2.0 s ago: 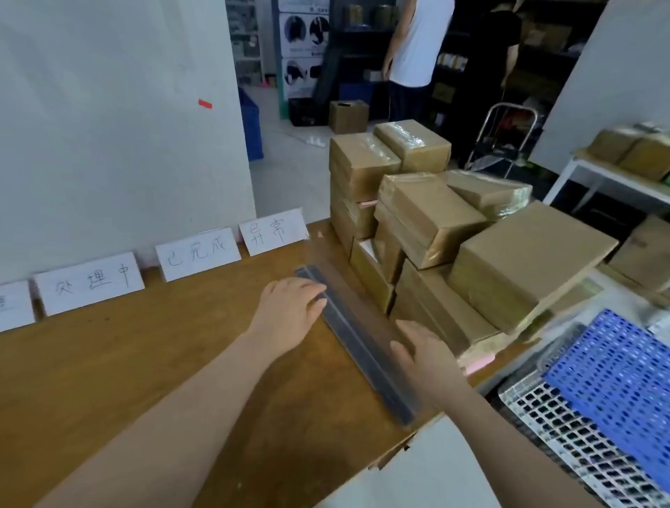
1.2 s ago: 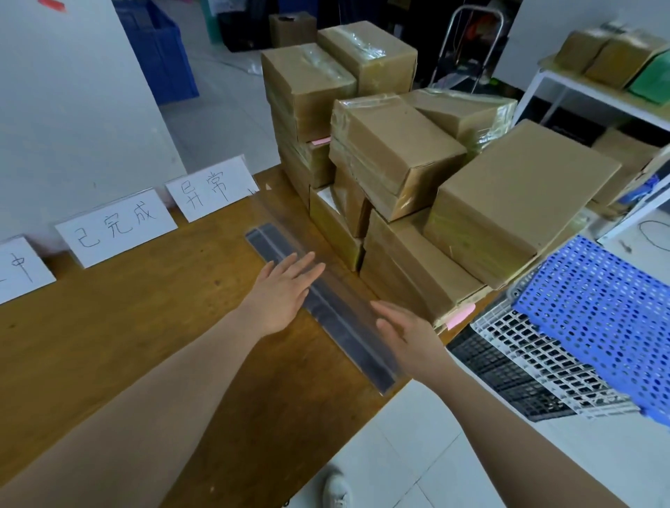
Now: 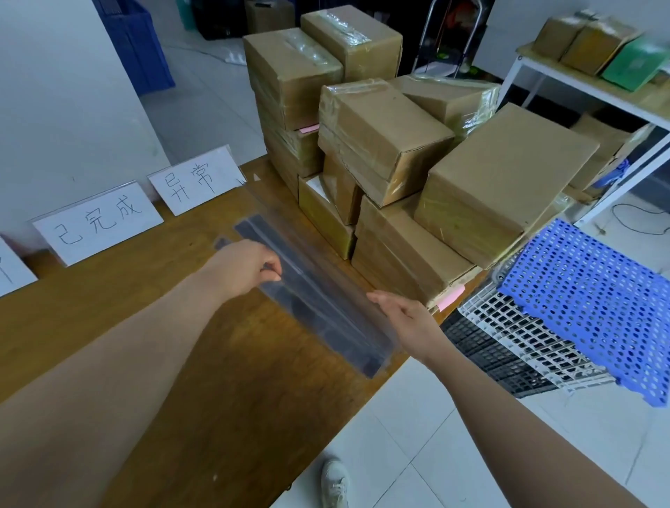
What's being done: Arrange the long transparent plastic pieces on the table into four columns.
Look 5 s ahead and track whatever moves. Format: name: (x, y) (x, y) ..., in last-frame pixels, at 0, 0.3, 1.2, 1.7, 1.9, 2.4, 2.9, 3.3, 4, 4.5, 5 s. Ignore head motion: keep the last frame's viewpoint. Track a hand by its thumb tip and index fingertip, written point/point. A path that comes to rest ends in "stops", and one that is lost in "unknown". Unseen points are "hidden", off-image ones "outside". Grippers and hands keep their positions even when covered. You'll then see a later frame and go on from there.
transparent plastic divider with dark strip: (295, 297) (248, 318) (216, 367) (192, 390) (145, 408) outside outside outside outside outside outside
transparent plastic divider with dark strip: (317, 288) (317, 288) (311, 294) (265, 320) (224, 340) (26, 474) outside outside outside outside outside
left hand: (277, 274)/(280, 270) (218, 290)/(215, 295) (198, 343)/(191, 339) (141, 388)/(146, 374) (75, 427)/(85, 410) outside outside outside outside outside outside
right hand: (378, 295)/(364, 294) (379, 284)/(357, 291) (344, 302)/(348, 322) (301, 314)/(314, 344) (260, 331)/(278, 361) (64, 459)/(82, 504) outside outside outside outside outside

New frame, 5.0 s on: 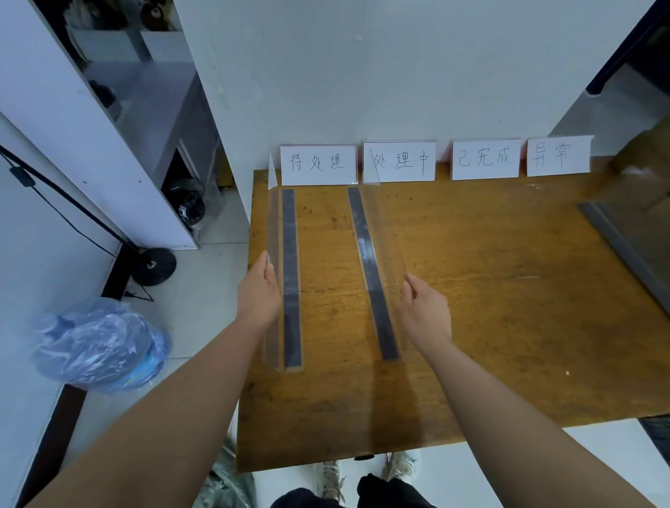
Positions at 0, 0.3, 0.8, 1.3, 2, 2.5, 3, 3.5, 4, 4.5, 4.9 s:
transparent plastic divider with dark strip: (286, 274) (287, 274) (287, 260) stops
transparent plastic divider with dark strip: (630, 255) (630, 255) (630, 255) (630, 255) (630, 255) (630, 255) (630, 255) (630, 255) (637, 289) (607, 289) (573, 287)
left hand: (266, 264)/(279, 262) (270, 261)/(266, 251) (284, 264)/(259, 247) (292, 262)/(259, 237) (416, 238)/(392, 198) (643, 271)/(618, 234) outside outside outside outside (667, 258)/(652, 258)
right hand: (407, 282)/(410, 271) (407, 280)/(412, 270) (404, 282)/(418, 265) (412, 276)/(431, 255) (518, 280)/(539, 257) outside outside outside outside outside outside

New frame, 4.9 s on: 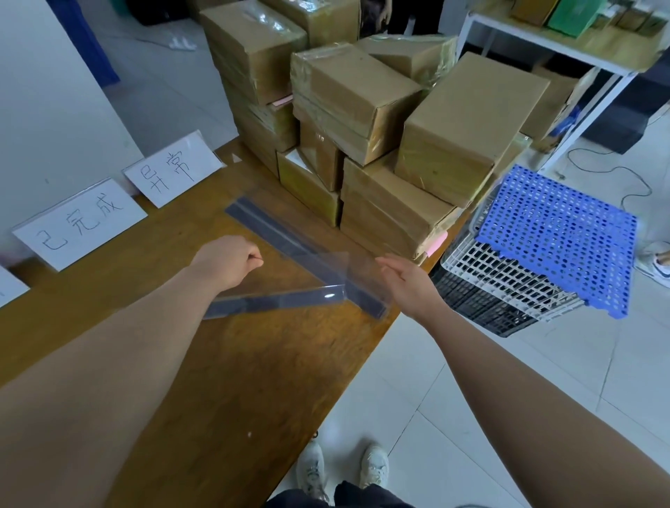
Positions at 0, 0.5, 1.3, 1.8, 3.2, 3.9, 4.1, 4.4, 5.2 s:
transparent plastic divider with dark strip: (267, 290) (234, 311) (207, 369) (207, 403) (149, 394) (150, 393) (148, 395) (148, 397) (100, 393)
transparent plastic divider with dark strip: (309, 255) (317, 262) (298, 287) (286, 319) (218, 299) (212, 297) (212, 297) (217, 294) (160, 332)
left hand: (260, 257)/(260, 258) (226, 262)/(226, 267) (179, 323)/(177, 340) (179, 401)/(183, 419) (92, 404)/(102, 409) (93, 399)/(100, 402) (92, 401)/(100, 404) (91, 400)/(101, 406) (29, 407)/(44, 408)
right hand: (385, 265)/(374, 258) (374, 263)/(371, 255) (336, 294)/(343, 314) (325, 330)/(331, 335) (250, 289)/(241, 284) (239, 288)/(233, 278) (251, 286)/(240, 279) (260, 281)/(248, 277) (211, 272)/(208, 232)

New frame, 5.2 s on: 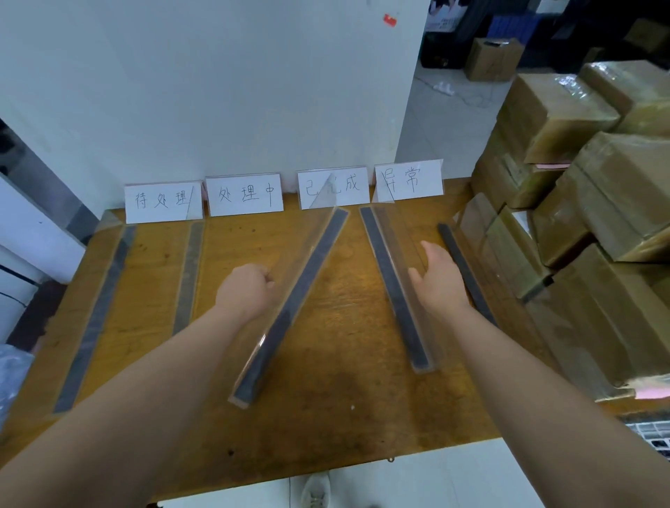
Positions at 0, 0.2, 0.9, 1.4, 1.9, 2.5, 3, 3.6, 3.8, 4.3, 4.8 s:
transparent plastic divider with dark strip: (187, 281) (187, 281) (187, 281) (190, 295) (182, 310) (183, 313) (135, 313) (126, 311) (130, 311) stops
transparent plastic divider with dark strip: (285, 299) (282, 277) (328, 283) (316, 297) (298, 320) (286, 331) (274, 327) (269, 308) (270, 307) (275, 300) (274, 300)
left hand: (269, 278)/(271, 284) (252, 260)/(259, 263) (274, 257)/(275, 249) (224, 330)/(213, 321) (242, 359)/(219, 377) (249, 363)/(210, 341) (177, 346)/(173, 315) (172, 339)/(171, 310) (175, 340)/(173, 312) (185, 338)/(172, 316) (187, 337)/(168, 318)
right hand: (411, 268)/(426, 238) (393, 241)/(415, 195) (400, 235)/(394, 241) (376, 272)/(372, 274) (356, 332)/(353, 337) (331, 348)/(329, 351) (316, 346)/(317, 360) (307, 328)/(303, 344) (307, 326)/(305, 341) (308, 316)/(308, 329) (310, 323)/(307, 332)

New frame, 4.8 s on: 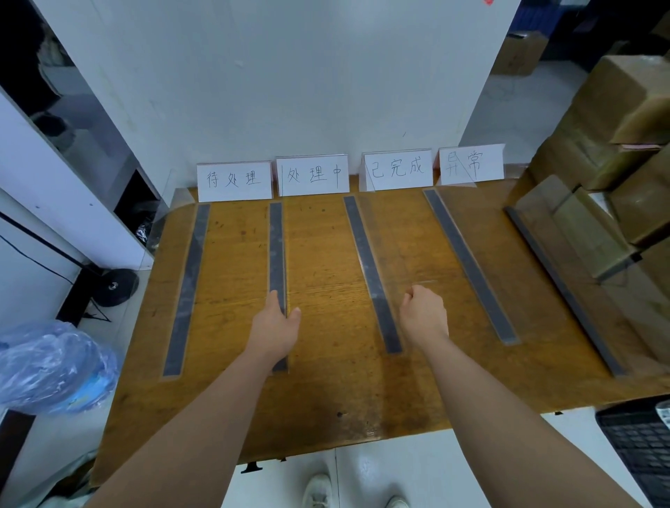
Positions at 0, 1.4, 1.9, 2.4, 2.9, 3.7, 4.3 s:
transparent plastic divider with dark strip: (584, 281) (584, 281) (584, 281) (584, 281) (601, 281) (587, 279) (586, 280)
left hand: (295, 304)/(270, 288) (301, 273)/(256, 251) (384, 246)/(352, 209) (554, 260)/(525, 230) (562, 264)/(534, 237) (543, 266)/(521, 236) (541, 265)/(520, 235)
right hand: (413, 294)/(407, 303) (401, 278)/(425, 258) (472, 276)/(494, 259) (662, 307)/outside (645, 300)/(642, 282) (636, 306)/(617, 273) (647, 308)/(634, 291)

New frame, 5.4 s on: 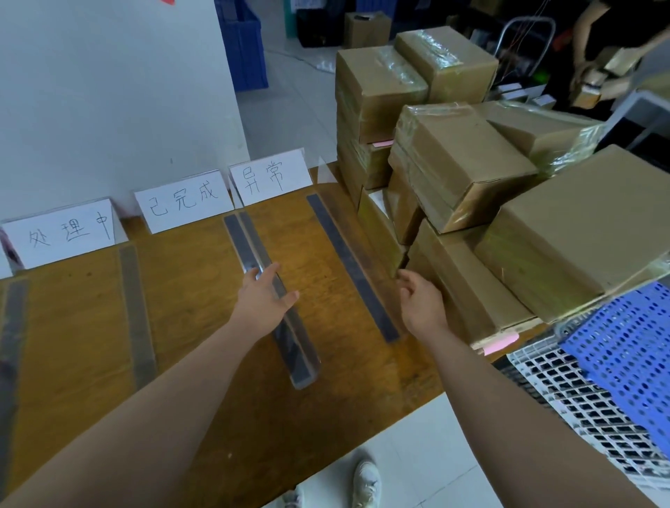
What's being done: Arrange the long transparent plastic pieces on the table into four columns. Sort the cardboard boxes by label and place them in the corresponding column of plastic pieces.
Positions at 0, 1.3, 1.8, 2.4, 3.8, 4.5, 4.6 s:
transparent plastic divider with dark strip: (362, 262) (361, 258) (377, 253) stops
cardboard box with green note and shipping label: (581, 228) (581, 228) (581, 228) (581, 228) outside (668, 222) outside
left hand: (296, 290)/(277, 260) (298, 285)/(275, 254) (299, 251)/(275, 218) (445, 190)/(415, 144) outside (647, 169)/(577, 178) (637, 170)/(589, 169)
right hand: (405, 286)/(402, 266) (399, 271)/(405, 249) (387, 245)/(393, 219) (579, 160)/(591, 133) outside outside outside

